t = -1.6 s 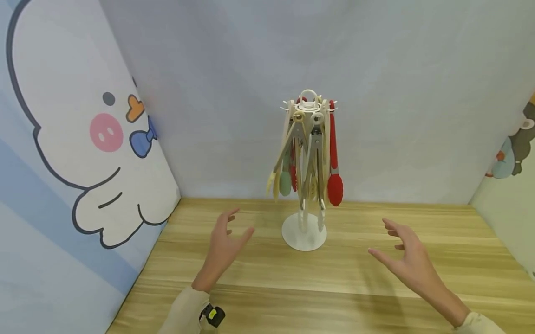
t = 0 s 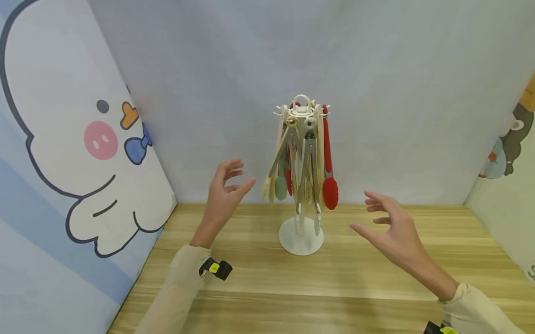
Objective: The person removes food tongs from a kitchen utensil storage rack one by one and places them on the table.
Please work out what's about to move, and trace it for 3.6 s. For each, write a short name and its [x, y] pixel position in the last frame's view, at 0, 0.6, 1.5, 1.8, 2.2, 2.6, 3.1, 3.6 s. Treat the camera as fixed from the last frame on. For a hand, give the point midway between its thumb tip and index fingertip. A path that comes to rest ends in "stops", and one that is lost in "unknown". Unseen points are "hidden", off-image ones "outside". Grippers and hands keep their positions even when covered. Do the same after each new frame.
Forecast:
left hand: [246, 169] [246, 151] [258, 127] [266, 117] [279, 114] [286, 110] [288, 113] [295, 116]
right hand: [349, 206] [340, 197] [321, 183] [313, 178] [304, 175] [302, 172] [302, 170] [306, 168]

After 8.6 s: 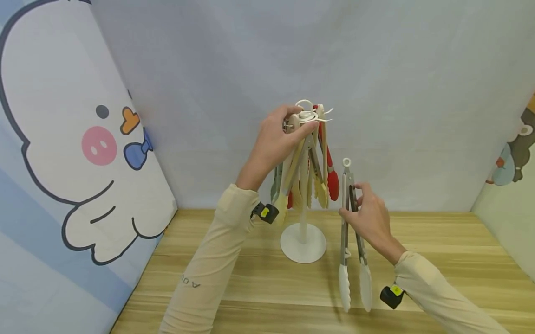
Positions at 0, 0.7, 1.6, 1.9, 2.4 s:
steel tongs with white tips: [352, 233] [348, 244] [346, 259] [344, 261] [344, 263]
right hand: [340, 195] [337, 205] [331, 215] [327, 218] [327, 223]

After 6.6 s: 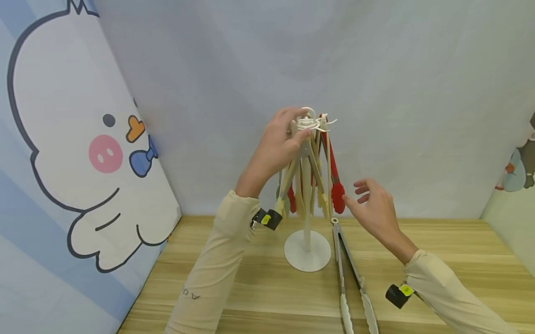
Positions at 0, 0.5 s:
right hand: [340, 190] [331, 177]

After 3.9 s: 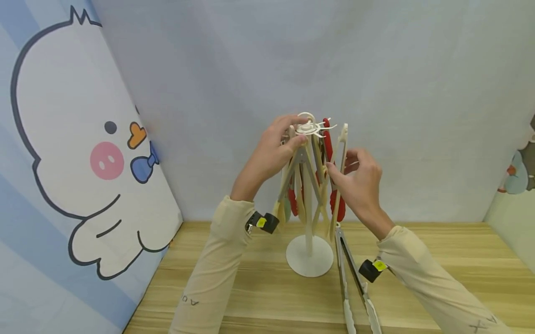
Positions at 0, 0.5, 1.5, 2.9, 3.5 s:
cream plastic tongs: [336, 181] [339, 186] [351, 203] [371, 221] [377, 229]
right hand: [328, 161] [330, 168] [341, 180] [359, 194] [361, 200]

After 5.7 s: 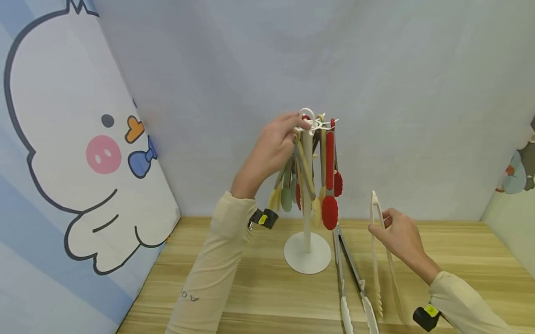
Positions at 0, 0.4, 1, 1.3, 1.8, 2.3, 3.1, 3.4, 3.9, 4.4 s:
cream plastic tongs: [383, 254] [381, 259] [381, 269] [380, 271] [378, 276] stops
left hand: [296, 132] [306, 134] [307, 137] [307, 136] [306, 136] [306, 136] [304, 135] stops
right hand: [365, 218] [364, 227] [363, 234] [362, 238] [358, 244] [358, 249] [361, 243] [361, 233] [361, 217] [360, 202]

